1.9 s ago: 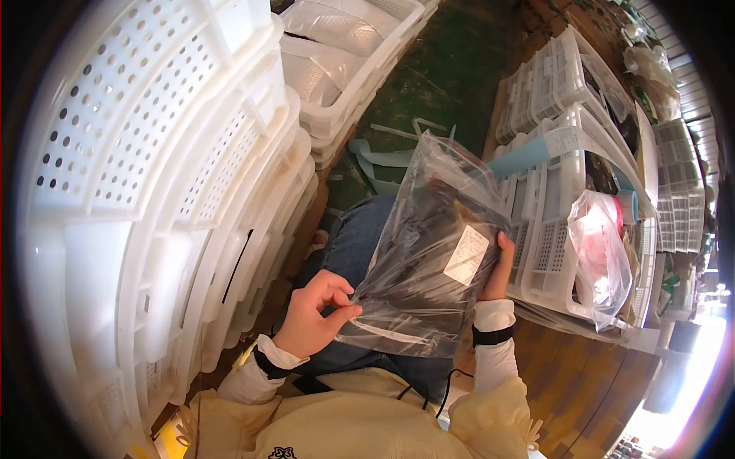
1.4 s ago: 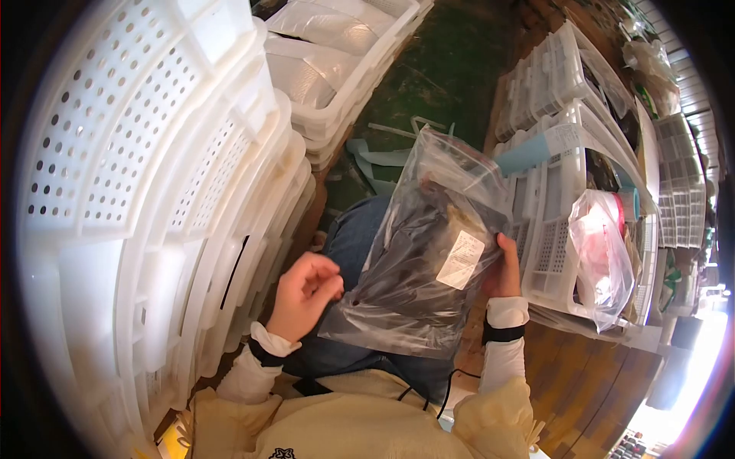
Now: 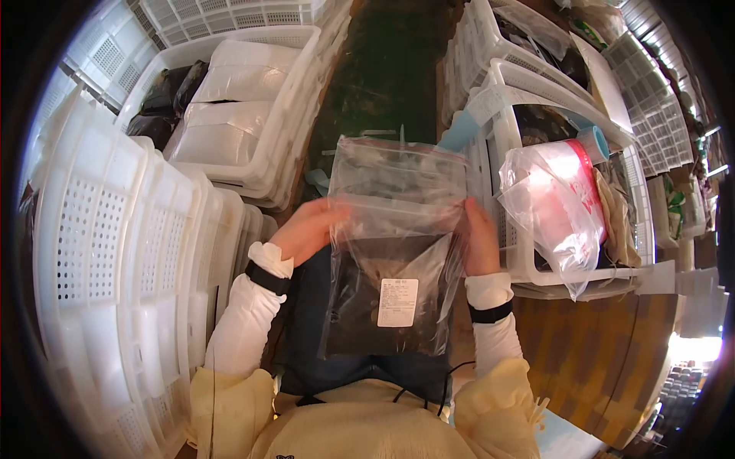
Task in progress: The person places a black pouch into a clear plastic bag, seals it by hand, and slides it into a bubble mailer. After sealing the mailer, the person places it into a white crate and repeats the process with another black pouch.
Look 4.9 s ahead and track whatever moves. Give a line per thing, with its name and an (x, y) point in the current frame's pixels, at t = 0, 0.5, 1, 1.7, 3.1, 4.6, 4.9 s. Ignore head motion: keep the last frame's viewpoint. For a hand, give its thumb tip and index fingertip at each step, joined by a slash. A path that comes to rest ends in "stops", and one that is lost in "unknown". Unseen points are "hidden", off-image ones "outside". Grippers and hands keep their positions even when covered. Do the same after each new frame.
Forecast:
clear zip bag with black pouch: (393, 252) (388, 253) (389, 247) (377, 249) (379, 249) (389, 270) (388, 303)
left hand: (343, 208)/(354, 209) (334, 226)/(342, 223) (317, 150)/(325, 155) (311, 150)/(311, 150) (328, 153)/(326, 152) (365, 167)/(356, 165) (351, 263)/(350, 232)
right hand: (467, 201)/(453, 204) (460, 199)/(455, 190) (480, 172)/(471, 173) (349, 152)/(352, 121) (369, 156)/(375, 155) (450, 179)/(448, 180) (476, 257)/(468, 251)

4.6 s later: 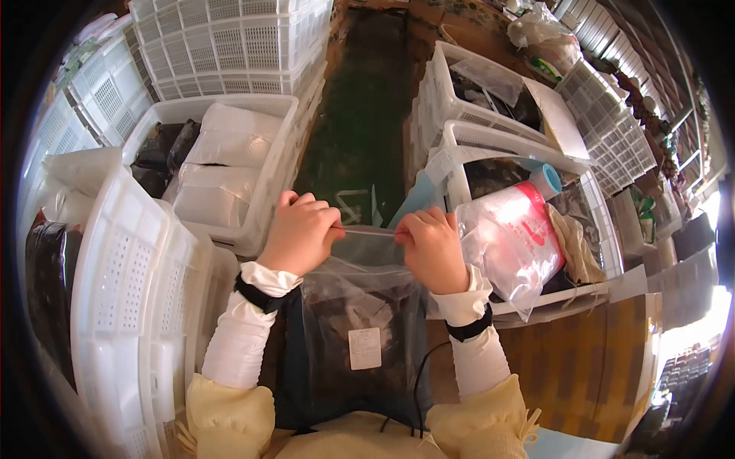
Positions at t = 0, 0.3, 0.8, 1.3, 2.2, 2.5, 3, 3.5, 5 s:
clear zip bag with black pouch: (363, 312) (363, 337) (363, 330) (361, 337) (374, 338) (375, 337) (374, 336) (375, 339) (363, 342)
left hand: (339, 233)/(332, 231) (332, 308)/(329, 283) (378, 332)/(385, 300) (336, 330)/(342, 298) (378, 352)/(391, 327) (387, 352)/(394, 326) (391, 343)/(395, 336) (391, 343)/(398, 336) (312, 336)/(305, 332)
right hand: (407, 237)/(405, 238) (432, 297)/(422, 292) (418, 256)/(415, 252) (407, 333)/(406, 322) (412, 349)/(409, 337) (419, 346)/(415, 337) (430, 333)/(426, 341) (426, 339)/(424, 343) (445, 327)/(440, 344)

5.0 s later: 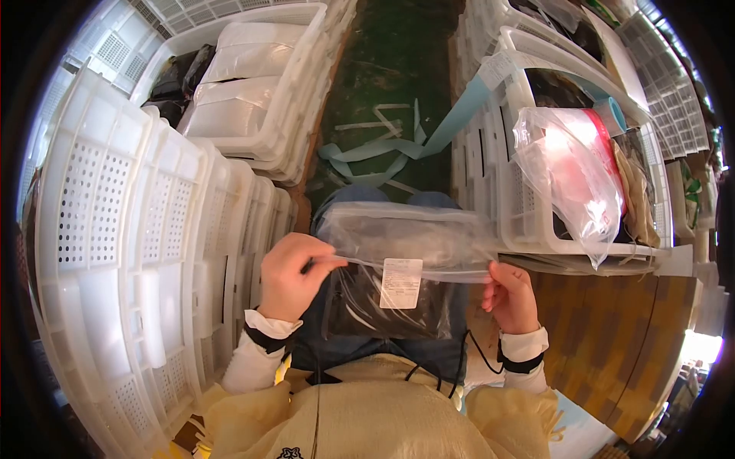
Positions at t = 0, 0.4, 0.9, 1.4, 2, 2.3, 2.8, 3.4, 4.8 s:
clear zip bag with black pouch: (396, 270) (394, 264) (391, 258) (387, 256) (388, 254) (385, 253) (392, 247) (401, 234) (405, 263)
left hand: (332, 259)/(324, 254) (336, 295)/(330, 280) (333, 305)/(327, 289) (326, 298)/(323, 294) (332, 293)/(324, 302) (327, 289)/(322, 299) (321, 255)/(320, 251) (352, 179)/(364, 178) (337, 183)/(339, 188)
right hand: (497, 262)/(489, 281) (515, 250)/(490, 254) (497, 254)/(480, 252) (504, 232)/(489, 234) (508, 226)/(494, 223) (510, 224)/(496, 220) (491, 174)/(484, 153) (458, 208)/(464, 187) (498, 246)/(505, 235)

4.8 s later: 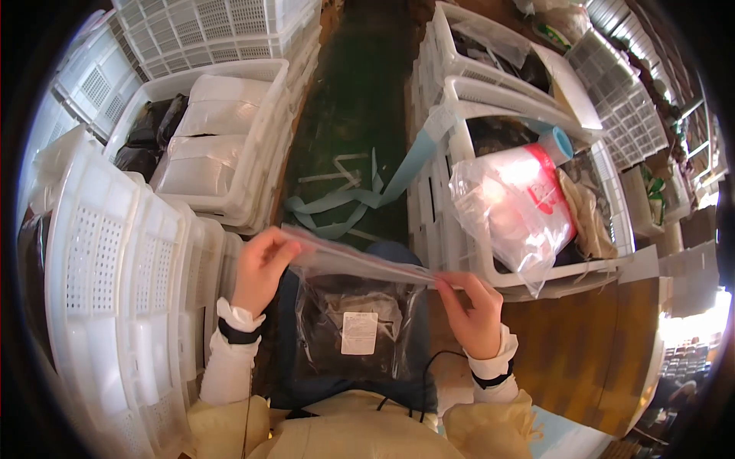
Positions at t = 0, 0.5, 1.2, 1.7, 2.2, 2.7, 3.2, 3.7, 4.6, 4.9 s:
clear zip bag with black pouch: (358, 310) (342, 321) (360, 328) (343, 335) (337, 332) (375, 324) (375, 304) (367, 293) (363, 298) (363, 297)
left hand: (297, 245)/(299, 249) (281, 286)/(285, 291) (336, 350)/(297, 293) (312, 363)/(296, 315) (323, 386)/(314, 339) (362, 369)/(346, 293) (332, 300)/(331, 285) (328, 296)/(332, 289) (335, 294)/(333, 281) (333, 291)/(331, 282)
right hand: (439, 289)/(444, 279) (389, 335)/(383, 330) (391, 331)/(412, 299) (374, 349)/(396, 307) (371, 361)/(355, 354) (400, 328)/(380, 322) (415, 317)/(402, 295) (400, 287)/(387, 276) stops

